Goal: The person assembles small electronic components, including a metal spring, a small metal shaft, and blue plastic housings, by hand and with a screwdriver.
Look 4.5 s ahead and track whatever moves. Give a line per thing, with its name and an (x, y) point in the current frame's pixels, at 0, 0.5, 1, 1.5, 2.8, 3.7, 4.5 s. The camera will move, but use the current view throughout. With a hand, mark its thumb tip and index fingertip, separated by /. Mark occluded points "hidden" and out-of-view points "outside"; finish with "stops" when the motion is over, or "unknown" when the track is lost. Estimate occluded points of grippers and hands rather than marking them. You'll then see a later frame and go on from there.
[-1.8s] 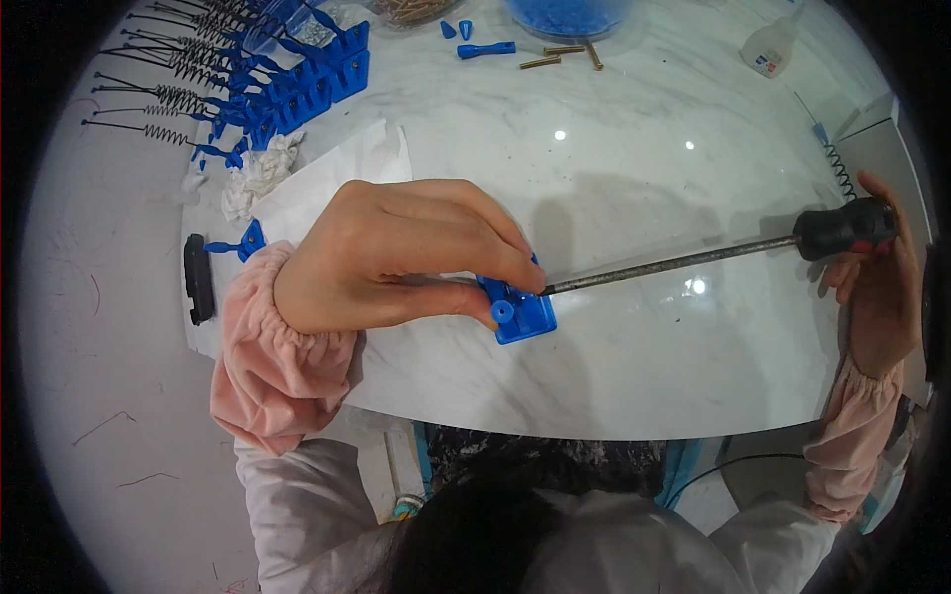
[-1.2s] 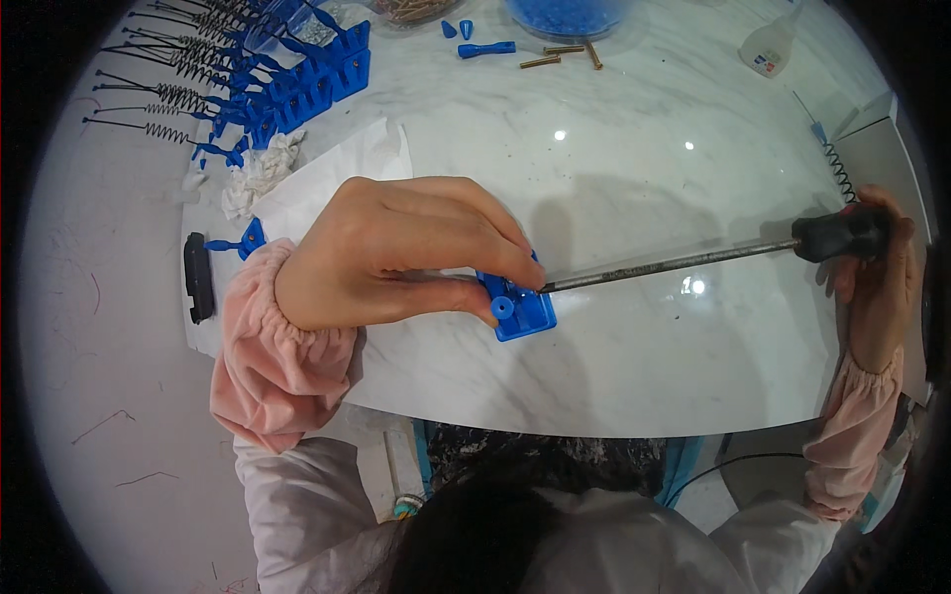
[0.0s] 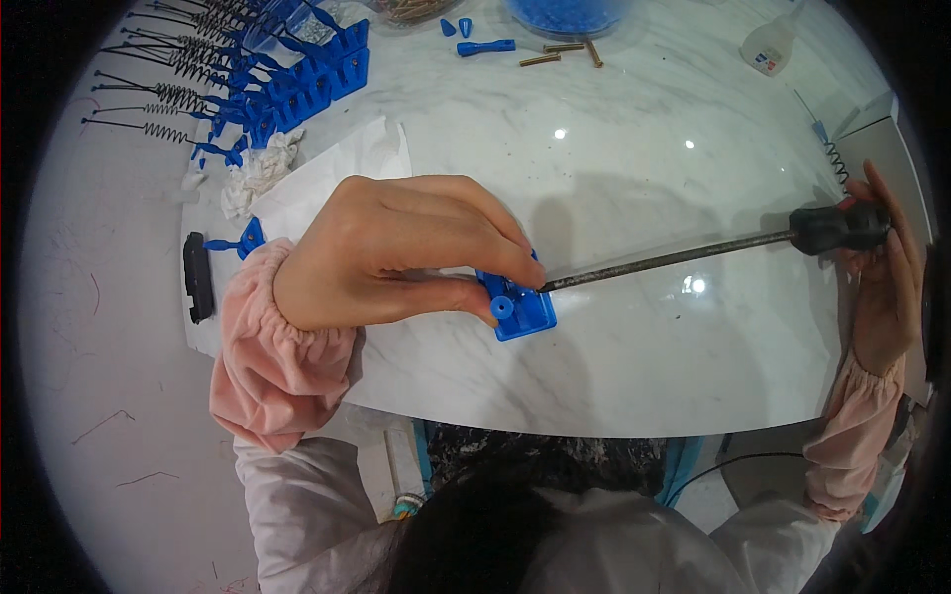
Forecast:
right hand: (899, 228)/(870, 171) (906, 223)/(857, 178) (908, 230)/(882, 176) (902, 220)/(871, 222) (912, 230)/(861, 179) (894, 220)/(860, 205) (892, 215)/(857, 203)

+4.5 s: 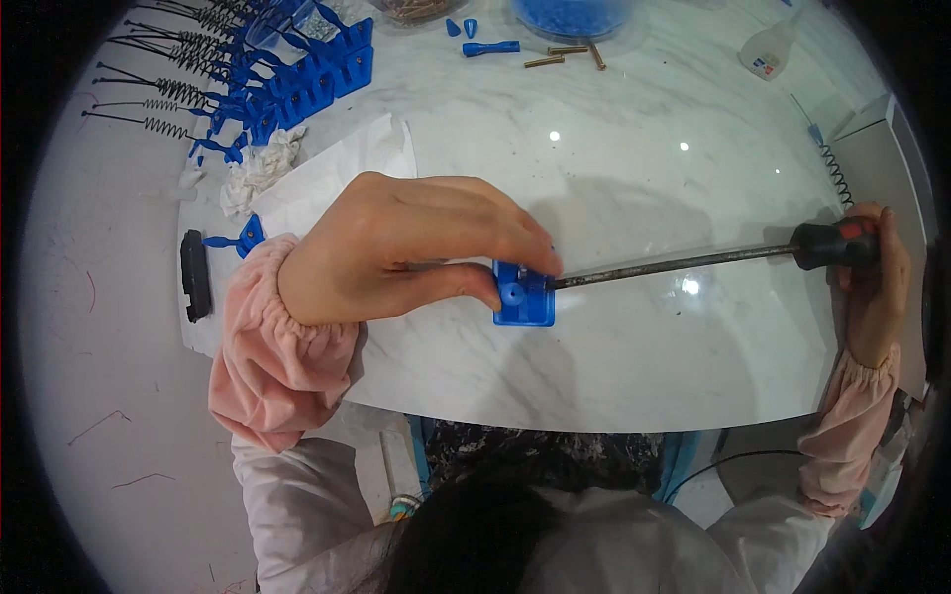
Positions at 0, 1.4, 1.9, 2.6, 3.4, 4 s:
blue plastic base with stem: (523, 294) (506, 184) (509, 184) stops
long screwdriver with black and red handle: (725, 257) (712, 202) (708, 203) (708, 204) (704, 207) (705, 213)
left hand: (496, 302)/(533, 272) (497, 233)/(506, 144) (496, 233)/(510, 143) (508, 218)/(511, 135) (506, 226)/(506, 140) (506, 237)/(509, 144)
right hand: (881, 213)/(846, 201) (856, 261)/(849, 207) (854, 255)/(844, 206) (857, 264)/(845, 204) (870, 235)/(826, 213) (860, 234)/(830, 224)

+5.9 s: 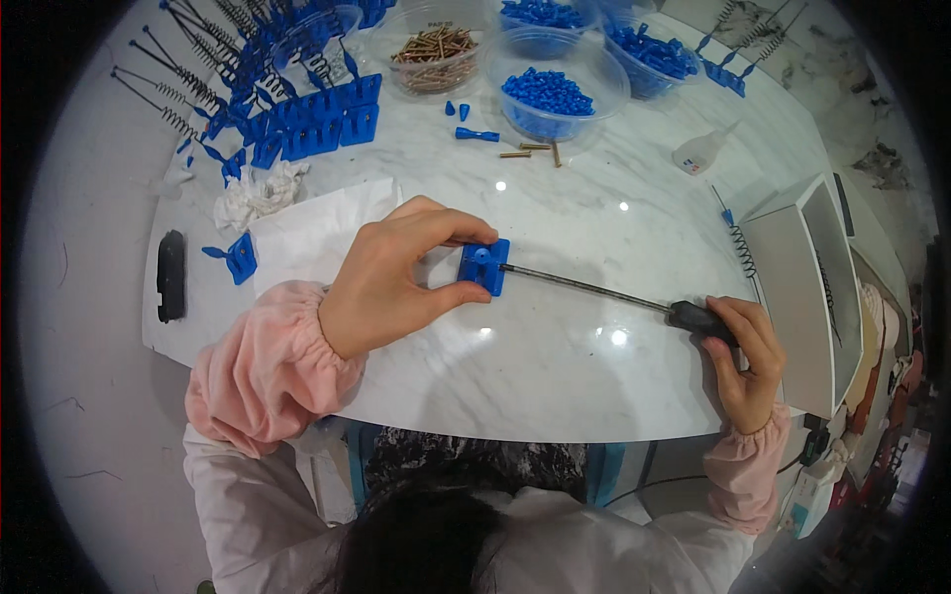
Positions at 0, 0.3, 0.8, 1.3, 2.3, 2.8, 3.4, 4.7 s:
blue plastic base with stem: (484, 266) (480, 266) (482, 268) (477, 263) (557, 290) (593, 286) (594, 268) (592, 283)
long screwdriver with black and red handle: (621, 297) (619, 299) (620, 299) (666, 275) (710, 242) stops
left hand: (478, 299)/(493, 235) (468, 300)/(486, 238) (479, 298)/(493, 240) (475, 302)/(478, 234) (554, 313)/(566, 243) (577, 303)/(587, 229) (587, 305)/(594, 234) (585, 307)/(594, 251)
right hand: (710, 340)/(717, 303) (709, 338)/(713, 303) (709, 336)/(711, 303) (721, 337)/(730, 310) (674, 317)/(696, 260) (633, 296)/(619, 269) (629, 277)/(618, 246) (611, 279)/(599, 259)

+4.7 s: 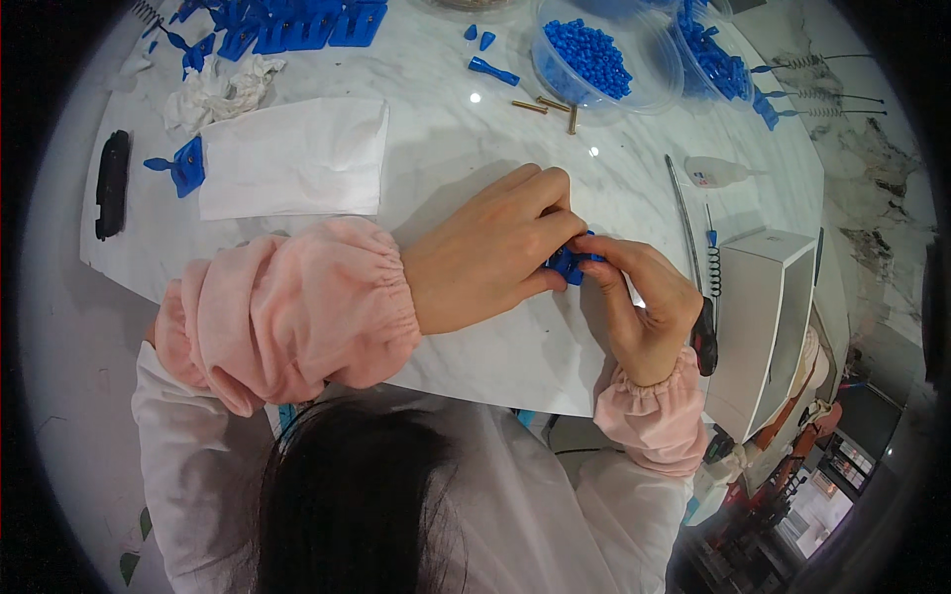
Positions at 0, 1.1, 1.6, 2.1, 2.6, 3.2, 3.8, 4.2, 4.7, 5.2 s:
right hand: (591, 263)/(587, 242) (587, 266)/(591, 239) (598, 267)/(587, 247) (609, 286)/(597, 246) (590, 275)/(593, 249) (592, 271)/(594, 249) (593, 272)/(593, 248) (597, 270)/(595, 248) (593, 270)/(594, 242) (651, 249)/(637, 223)

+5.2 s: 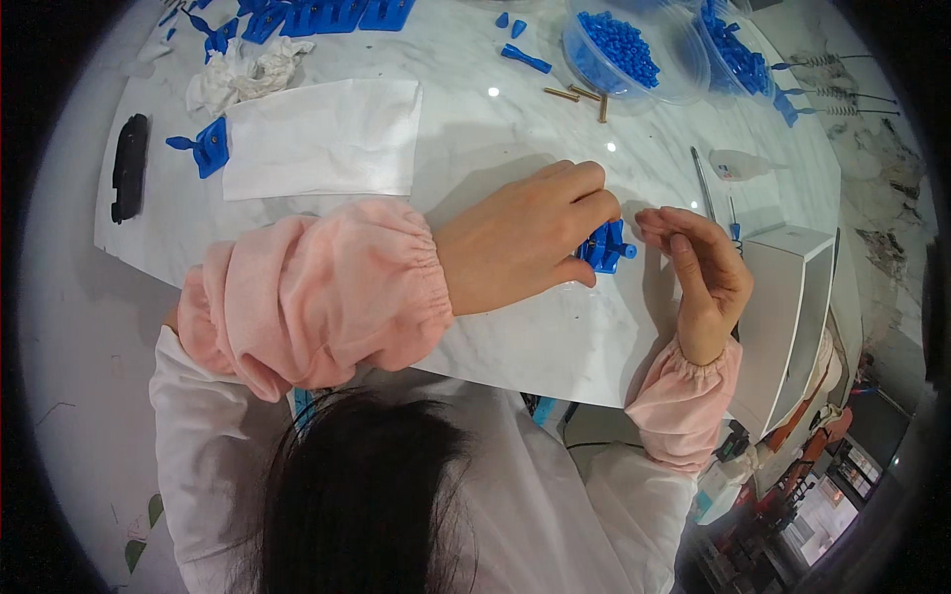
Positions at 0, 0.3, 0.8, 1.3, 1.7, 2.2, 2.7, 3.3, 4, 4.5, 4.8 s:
blue plastic base with stem: (603, 247) (597, 244) (587, 243) (587, 238) (587, 238) (587, 238) (587, 238) (587, 238) (582, 241) (603, 257) (599, 257)
spring on metal shaft with blue tips: (737, 247) (737, 247) (737, 247) (729, 250) (757, 275) (706, 324) (724, 347) (751, 409) (762, 320) (721, 298) (697, 287)
left hand: (582, 276)/(610, 223) (578, 273)/(610, 230) (554, 249)/(578, 214) (511, 221)/(547, 208) (537, 202)/(573, 158) (574, 301)/(618, 257) (572, 319)/(606, 316) (582, 397)/(599, 397) (582, 271)/(598, 218) (587, 265)/(608, 241) (583, 266)/(602, 242)
right hand: (678, 238)/(664, 212) (757, 240)/(763, 211) (764, 299)/(771, 289) (723, 248)/(729, 236) (746, 266)/(756, 241) (662, 330)/(672, 284) (672, 344)/(673, 315) (668, 397)/(683, 364) (714, 295)/(729, 260) (685, 288)/(703, 270) (685, 287)/(696, 261)

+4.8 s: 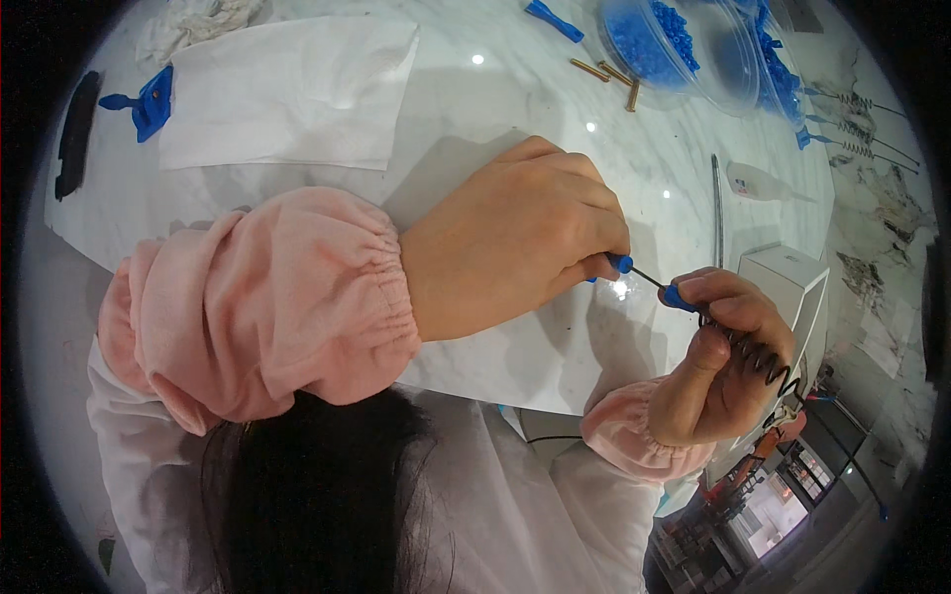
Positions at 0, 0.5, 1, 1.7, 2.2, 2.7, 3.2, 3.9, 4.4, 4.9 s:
blue plastic base with stem: (608, 266) (621, 269) (628, 267) (607, 261) (589, 250) (585, 257) (592, 255) (612, 255) (620, 258) (634, 264)
spring on metal shaft with blue tips: (758, 358) (760, 363) (746, 344) (742, 289) (701, 257) (707, 245) stops
small translucent glue bottle: (756, 183) (756, 183) (756, 183) (756, 183) (756, 183) (756, 183) (769, 235) (706, 259) (709, 266) (720, 271)
left hand: (587, 273)/(615, 249) (594, 275)/(616, 253) (596, 279)/(609, 257) (596, 261)/(616, 244) (603, 271)/(628, 245) (575, 261)/(607, 241) (577, 255)/(610, 236) (591, 262)/(613, 239) (596, 257)/(619, 240) (604, 271)/(625, 250)
right hand: (717, 330)/(728, 298) (715, 318)/(716, 291) (696, 307)/(700, 282) (723, 280)/(752, 246) (679, 273)/(705, 242) (742, 201)/(772, 189) (749, 242)/(780, 212) (702, 277)/(718, 237) (709, 273)/(725, 245) (717, 278)/(733, 252)

